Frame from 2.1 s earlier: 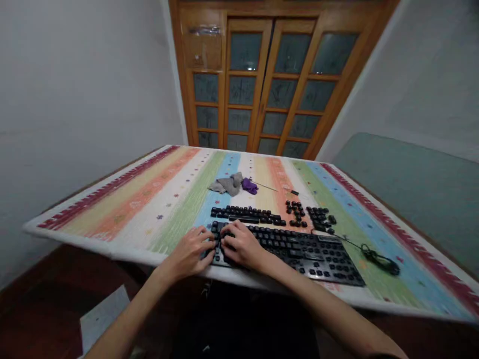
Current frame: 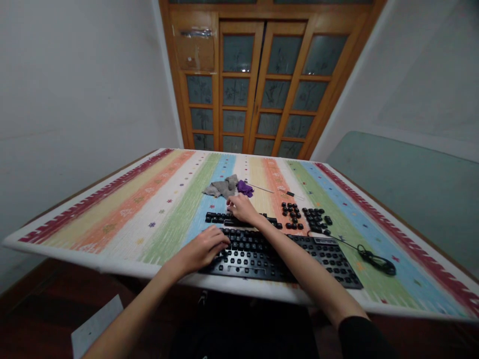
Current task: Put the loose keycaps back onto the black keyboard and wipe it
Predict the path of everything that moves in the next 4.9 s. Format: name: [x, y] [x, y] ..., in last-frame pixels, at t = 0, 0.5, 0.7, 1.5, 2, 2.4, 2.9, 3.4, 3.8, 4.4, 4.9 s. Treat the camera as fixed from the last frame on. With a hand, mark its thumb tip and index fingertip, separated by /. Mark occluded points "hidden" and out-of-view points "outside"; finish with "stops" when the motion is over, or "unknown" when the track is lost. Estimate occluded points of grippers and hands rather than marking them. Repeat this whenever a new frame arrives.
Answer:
black keycap: [228, 206] [230, 204] [230, 220] [229, 251] [229, 252] [229, 252] [229, 252] [229, 252] [228, 252] hidden hidden
left hand: [225, 245]/[230, 247] [225, 256]/[229, 253] [223, 254]/[227, 253] [222, 254]/[227, 254] [222, 254]/[227, 256] [222, 253]/[229, 252] [223, 253]/[228, 253] [226, 257]/[228, 254] [223, 256]/[227, 250] [228, 253]/[233, 251] [232, 257]/[228, 259]
right hand: [229, 207]/[226, 207] [233, 205]/[229, 206] [233, 222]/[229, 222] [230, 254]/[228, 254] [229, 254]/[229, 255] [230, 252]/[231, 253] [229, 254]/[229, 254] [230, 253]/[231, 254] [231, 254]/[230, 257] [237, 259]/[230, 257] [237, 210]/[236, 210]

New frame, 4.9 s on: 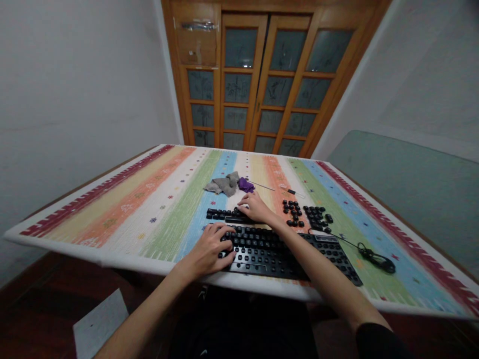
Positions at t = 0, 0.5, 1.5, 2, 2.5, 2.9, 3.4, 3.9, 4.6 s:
black keycap: [237, 208] [237, 207] [240, 207] [232, 206] [241, 242] [242, 251] [243, 251] [243, 251] hidden
left hand: [233, 253]/[229, 255] [232, 248]/[229, 249] [239, 241]/[240, 238] [229, 241]/[231, 240] [237, 251]/[243, 251] [239, 249]/[241, 251] [235, 251]/[240, 247] [240, 251]/[242, 250] [240, 251]/[239, 253]
right hand: [238, 207]/[237, 207] [240, 205]/[237, 207] [242, 207]/[237, 208] [233, 207]/[231, 207] [241, 243]/[243, 240] [241, 255]/[243, 253] stops

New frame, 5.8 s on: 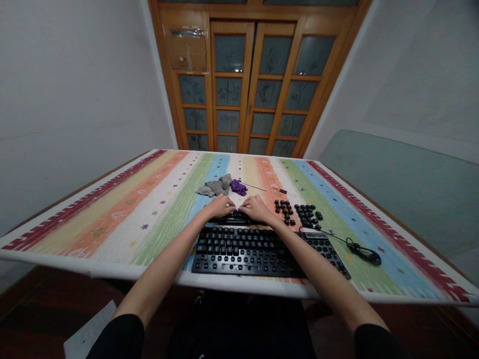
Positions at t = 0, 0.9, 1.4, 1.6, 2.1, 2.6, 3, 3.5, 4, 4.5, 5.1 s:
black keycap: [234, 208] [243, 229] [245, 250] [245, 252] [245, 250] [245, 249] hidden hidden hidden hidden hidden
black keycap: [240, 208] [242, 207] [250, 247] [249, 248] [249, 250] [249, 249] hidden hidden hidden hidden hidden
black keycap: hidden hidden [246, 212] [246, 212] [246, 212] [246, 212] [246, 212] [245, 211] [244, 211] [247, 207] [259, 250]
black keycap: hidden hidden [250, 212] [250, 212] [250, 212] [250, 212] [250, 212] [249, 211] [249, 210] [255, 206] [263, 251]
left hand: [235, 209]/[235, 210] [242, 232]/[243, 230] [246, 253]/[248, 253] [244, 256]/[249, 253] [243, 253]/[247, 251] [243, 252]/[248, 252] [244, 258]/[244, 254] [244, 224]/[246, 224] [245, 211]/[244, 212] [248, 209]/[248, 209] [259, 255]/[260, 255]
right hand: [240, 208]/[239, 211] [243, 206]/[243, 208] [250, 248]/[248, 251] [251, 249]/[246, 249] [251, 253]/[245, 250] [250, 252]/[245, 252] [248, 257]/[244, 250] [254, 226]/[249, 224] [248, 210]/[247, 212] [254, 206]/[253, 206] [264, 255]/[258, 256]

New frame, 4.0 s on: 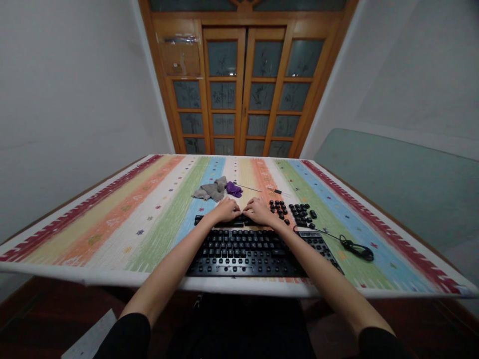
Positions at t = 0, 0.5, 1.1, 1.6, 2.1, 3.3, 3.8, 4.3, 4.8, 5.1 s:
black keycap: [239, 212] [241, 209] [252, 252] [251, 252] [251, 250] [252, 248] hidden hidden hidden hidden
black keycap: [244, 211] [249, 207] [256, 252] [255, 251] [255, 250] [257, 249] [257, 249] hidden hidden hidden
left hand: [241, 213]/[239, 214] [242, 211]/[242, 210] [253, 256]/[255, 256] [251, 255]/[255, 254] [251, 255]/[253, 256] [250, 256]/[253, 256] [250, 255]/[253, 257] [254, 261]/[255, 259] [249, 214]/[249, 213] [248, 213]/[247, 213]
right hand: [244, 212]/[243, 214] [249, 207]/[248, 208] [258, 256]/[253, 257] [258, 255]/[251, 251] [258, 255]/[253, 255] [259, 259]/[253, 252] [258, 259]/[253, 253] [256, 259]/[252, 255] [258, 214]/[256, 218] [253, 210]/[254, 215]

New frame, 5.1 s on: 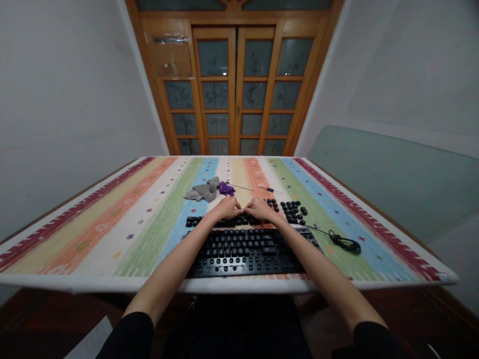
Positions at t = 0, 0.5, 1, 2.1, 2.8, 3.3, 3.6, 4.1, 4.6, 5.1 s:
black keycap: [241, 210] [240, 210] [241, 211] [241, 208] [254, 250] [254, 249] hidden hidden hidden hidden
black keycap: [245, 210] [245, 206] [258, 238] [260, 250] [259, 252] [259, 251] hidden hidden hidden hidden
left hand: [241, 212]/[240, 213] [238, 213]/[239, 213] [240, 212]/[241, 213] [240, 210]/[243, 211] [253, 253]/[256, 255] [254, 254]/[255, 257] [256, 257]/[256, 258] [250, 252]/[252, 249] [192, 221]/[195, 214] [192, 222]/[194, 221]
right hand: [246, 209]/[246, 214] [246, 206]/[245, 209] [258, 239]/[258, 242] [261, 252]/[255, 250] [260, 257]/[255, 248] [260, 258]/[255, 249] [260, 257]/[253, 249] [262, 251]/[256, 247] [244, 233]/[240, 233] [259, 215]/[257, 217]

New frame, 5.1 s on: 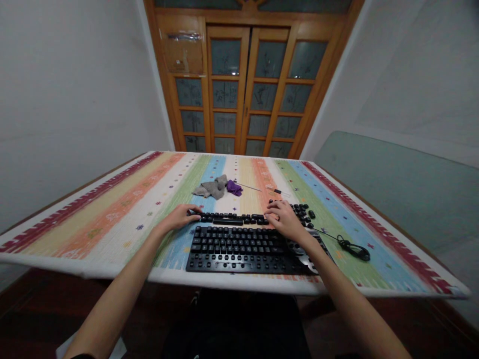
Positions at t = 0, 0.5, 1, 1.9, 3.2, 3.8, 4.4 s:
black keycap: [199, 212] [200, 213] [200, 211] [193, 241] [192, 258] hidden hidden
black keycap: hidden hidden hidden [209, 215] [205, 228] [209, 249] [212, 256]
left hand: [201, 218]/[202, 216] [200, 215]/[201, 216] [200, 212]/[201, 212] [192, 245]/[195, 245] [195, 259]/[196, 265] [204, 256]/[207, 252] [205, 259]/[208, 258]
right hand: [267, 215]/[265, 217] [258, 214]/[256, 218] [231, 213]/[229, 216] [207, 214]/[208, 214] [204, 230]/[205, 231] [209, 249]/[208, 249] [214, 259]/[212, 260]

